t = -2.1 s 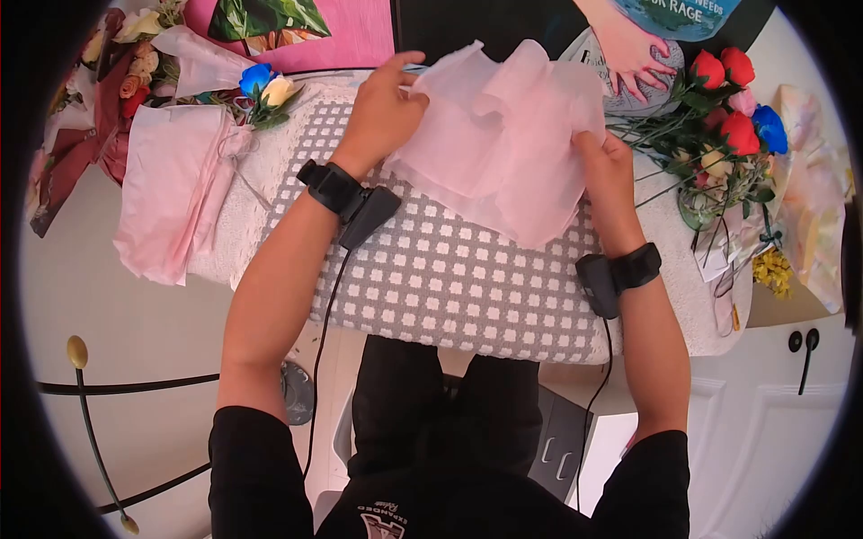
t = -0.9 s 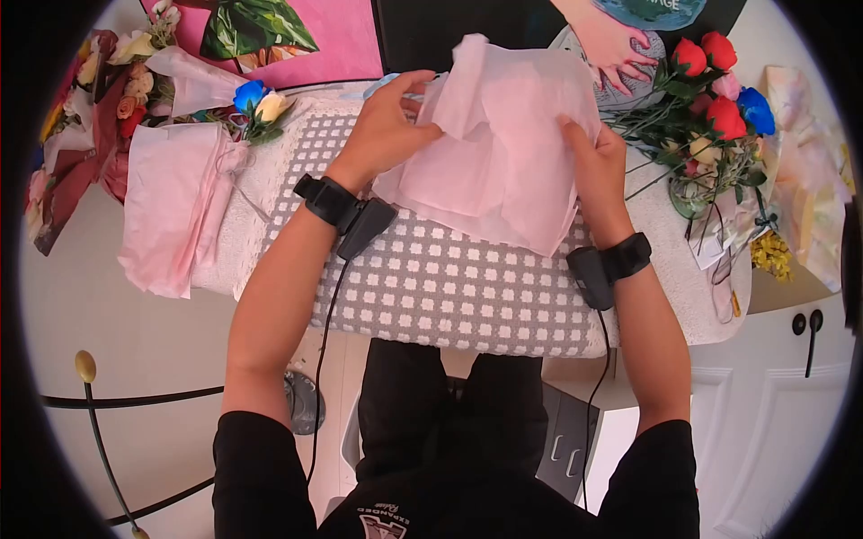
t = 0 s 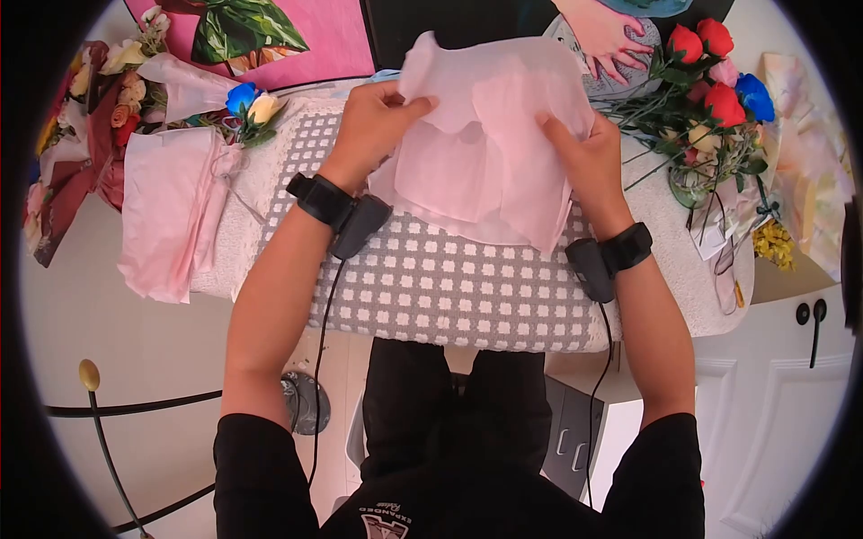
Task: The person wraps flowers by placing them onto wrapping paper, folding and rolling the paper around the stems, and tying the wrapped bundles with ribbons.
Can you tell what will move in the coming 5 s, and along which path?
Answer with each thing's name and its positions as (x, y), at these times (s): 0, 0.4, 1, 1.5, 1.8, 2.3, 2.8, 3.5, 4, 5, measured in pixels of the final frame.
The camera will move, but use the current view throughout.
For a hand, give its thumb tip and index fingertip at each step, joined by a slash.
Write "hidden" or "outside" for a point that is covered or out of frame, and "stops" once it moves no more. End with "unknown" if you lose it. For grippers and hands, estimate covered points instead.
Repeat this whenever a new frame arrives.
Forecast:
pink wrapping paper sheet: (485, 143) (486, 146) (393, 74) (414, 88) (422, 86) (428, 82) (428, 83) (433, 80) (432, 83) (460, 111)
red and blue rose pair: (701, 119) (701, 119) (701, 119) (701, 119) (701, 119) (701, 119) (701, 119) (726, 128) (731, 131) (661, 101)
left hand: (434, 103)/(427, 90) (422, 92)/(434, 95) (317, 56)/(324, 52) (326, 64)/(335, 62) (337, 66)/(343, 65) (346, 67)/(348, 68) (346, 66)/(350, 65) (348, 63)/(352, 64) (350, 65)/(354, 65) (382, 77)/(399, 73)
right hand: (545, 116)/(543, 110) (562, 107)/(552, 103) (501, 152)/(501, 162) (593, 93)/(586, 102) (630, 95)/(657, 97) (677, 111)/(686, 111) (660, 144)/(671, 132) (702, 146)/(709, 141) (715, 149)/(719, 145) (644, 138)/(648, 119)

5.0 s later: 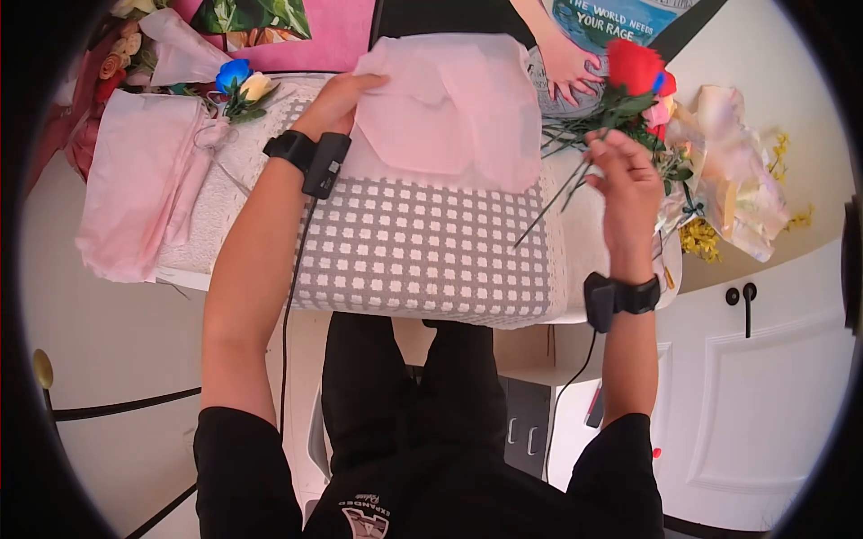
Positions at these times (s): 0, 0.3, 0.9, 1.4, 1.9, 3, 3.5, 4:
pink wrapping paper sheet: (445, 115) (426, 130) (424, 145) (452, 188) (459, 191) (456, 194) (466, 193) (464, 190)
red and blue rose pair: (610, 121) (474, 86) (455, 96) (435, 119) (437, 123) (430, 122) (431, 110) (435, 87)
left hand: (386, 75)/(396, 75) (404, 94)/(409, 89) (391, 92)/(393, 93) (401, 139)/(404, 135) (411, 133)/(414, 128) (412, 128)/(419, 125) (415, 118)/(427, 120) (436, 122)/(430, 141)
right hand: (599, 146)/(602, 133) (473, 116)/(479, 98) (456, 106)/(452, 90) (437, 129)/(439, 117) (437, 137)/(445, 118) (429, 137)/(435, 125) (438, 131)/(427, 133) (442, 123)/(436, 108)

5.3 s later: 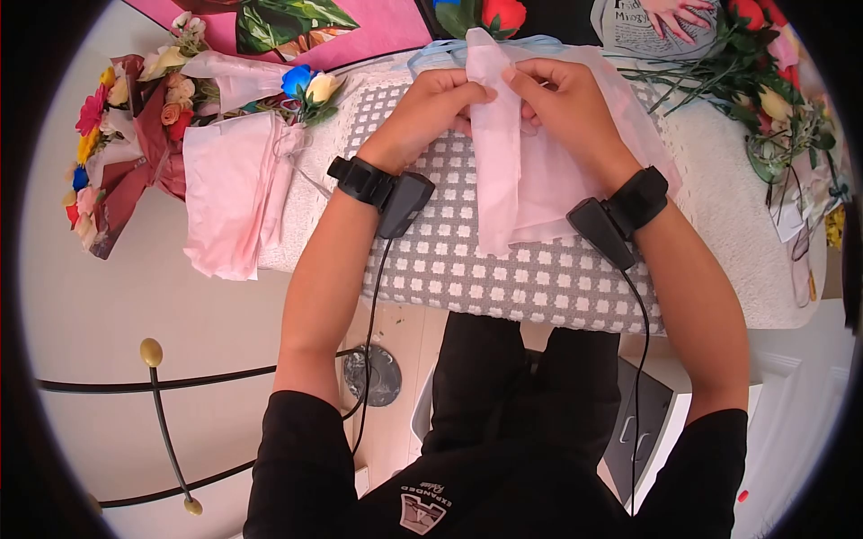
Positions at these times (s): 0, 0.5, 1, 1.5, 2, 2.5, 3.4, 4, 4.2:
pink wrapping paper sheet: (529, 159) (507, 129) (497, 107) (523, 110) (444, 132) (441, 101) (442, 68) stops
red and blue rose pair: (483, 32) (461, 11) (384, 1) (462, 11) (563, 45) (603, 45) (604, 38) (601, 30) (602, 28)
left hand: (488, 89)/(500, 95) (460, 69)/(471, 76) (396, 46)/(418, 55) (436, 53)/(462, 54) (473, 57)/(507, 70) (515, 102)/(530, 118) (414, 46)/(434, 44) unknown
right hand: (507, 75)/(505, 83) (532, 59)/(533, 47) (549, 51)/(547, 49) (567, 4)/(523, 14) (511, 73)/(532, 101) (536, 48)/(552, 75) (530, 49)/(552, 77) (528, 50)/(553, 80) (529, 54)/(549, 84)

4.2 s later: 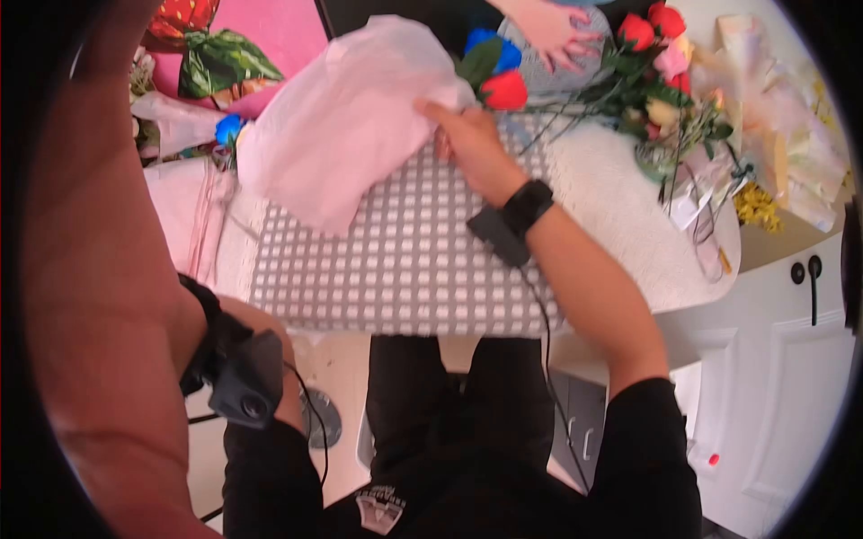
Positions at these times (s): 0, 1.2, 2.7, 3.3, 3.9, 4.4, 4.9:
pink wrapping paper sheet: (348, 124) (369, 136) hidden (378, 123) (389, 124) (432, 122) (392, 124)
red and blue rose pair: (485, 75) (472, 83) hidden (488, 79) (511, 79) (503, 79) hidden
right hand: (421, 106)/(439, 130) (414, 116)/(420, 121) unknown

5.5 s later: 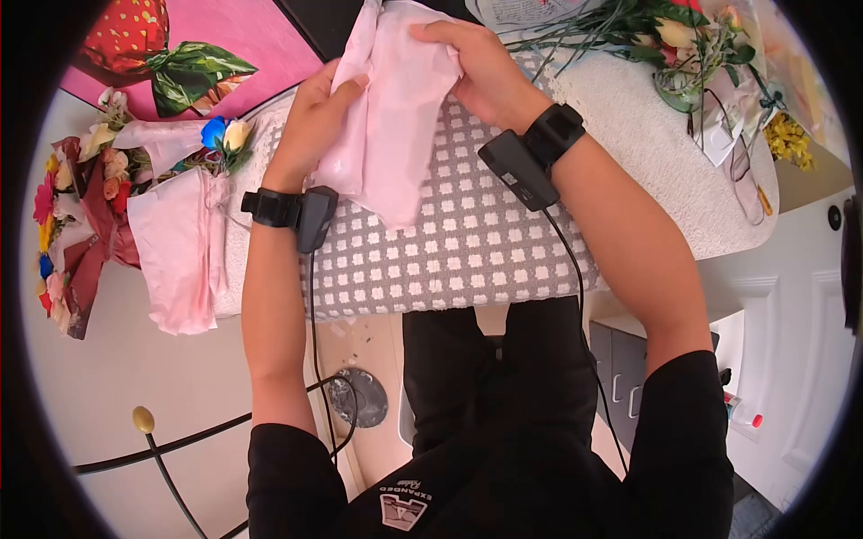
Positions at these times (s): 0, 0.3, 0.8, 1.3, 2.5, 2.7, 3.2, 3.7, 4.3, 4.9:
pink wrapping paper sheet: (388, 110) (380, 109) (323, 107) (344, 113) (355, 105) (359, 104) (357, 113) (366, 101) (380, 114) (368, 102)
red and blue rose pair: hidden hidden hidden (432, 20) hidden hidden hidden (469, 23) (472, 25) hidden
left hand: (364, 79)/(376, 66) (365, 79)/(374, 67) (341, 71)/(380, 63) (375, 86)/(406, 82) (366, 90)/(419, 113) (368, 92)/(418, 114) (373, 88)/(418, 105) (395, 97)/(409, 106) (392, 106)/(408, 111) (385, 97)/(420, 95)
right hand: (418, 30)/(402, 28) (415, 31)/(409, 30) (414, 29)/(391, 47) (399, 44)/(409, 77) (419, 31)/(426, 66) (420, 33)/(426, 66) (418, 24)/(413, 56) (417, 27)/(423, 63) (429, 33)/(430, 65) (431, 22)/(430, 60)

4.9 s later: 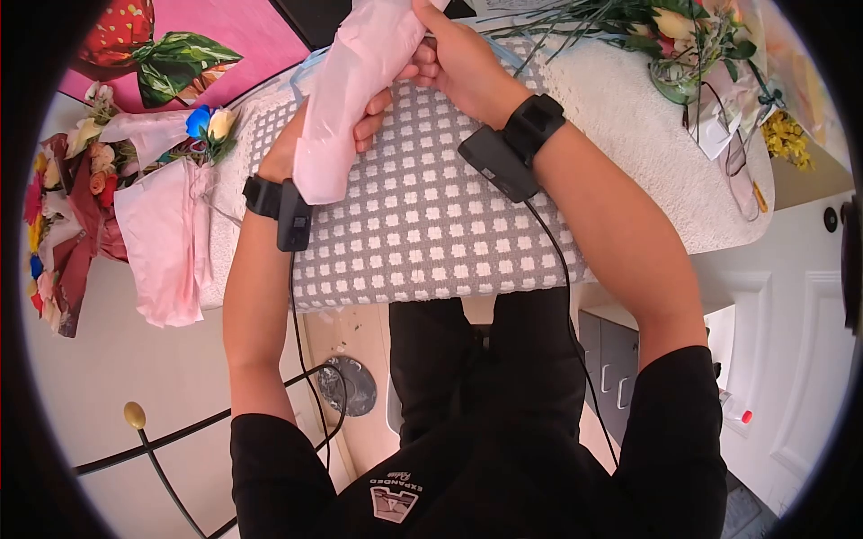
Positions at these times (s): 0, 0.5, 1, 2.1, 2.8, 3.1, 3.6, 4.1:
pink wrapping paper sheet: (351, 88) (369, 91) (373, 89) (362, 83) (375, 80) (374, 85) (368, 76) (356, 72)
red and blue rose pair: hidden hidden hidden hidden (463, 7) outside outside outside
left hand: (367, 82)/(405, 80) (367, 75)/(391, 85) (374, 70)/(420, 84) (359, 58)/(398, 78) (374, 68)/(394, 82) (366, 64)/(411, 86) (378, 73)/(396, 86) (376, 77)/(369, 43)
right hand: (417, 5)/(415, 44) (411, 19)/(415, 42) (417, 14)/(416, 35) (399, 15)/(400, 38) (407, 17)/(413, 44) (402, 19)/(402, 48) (399, 17)/(401, 42) (404, 27)/(403, 43)

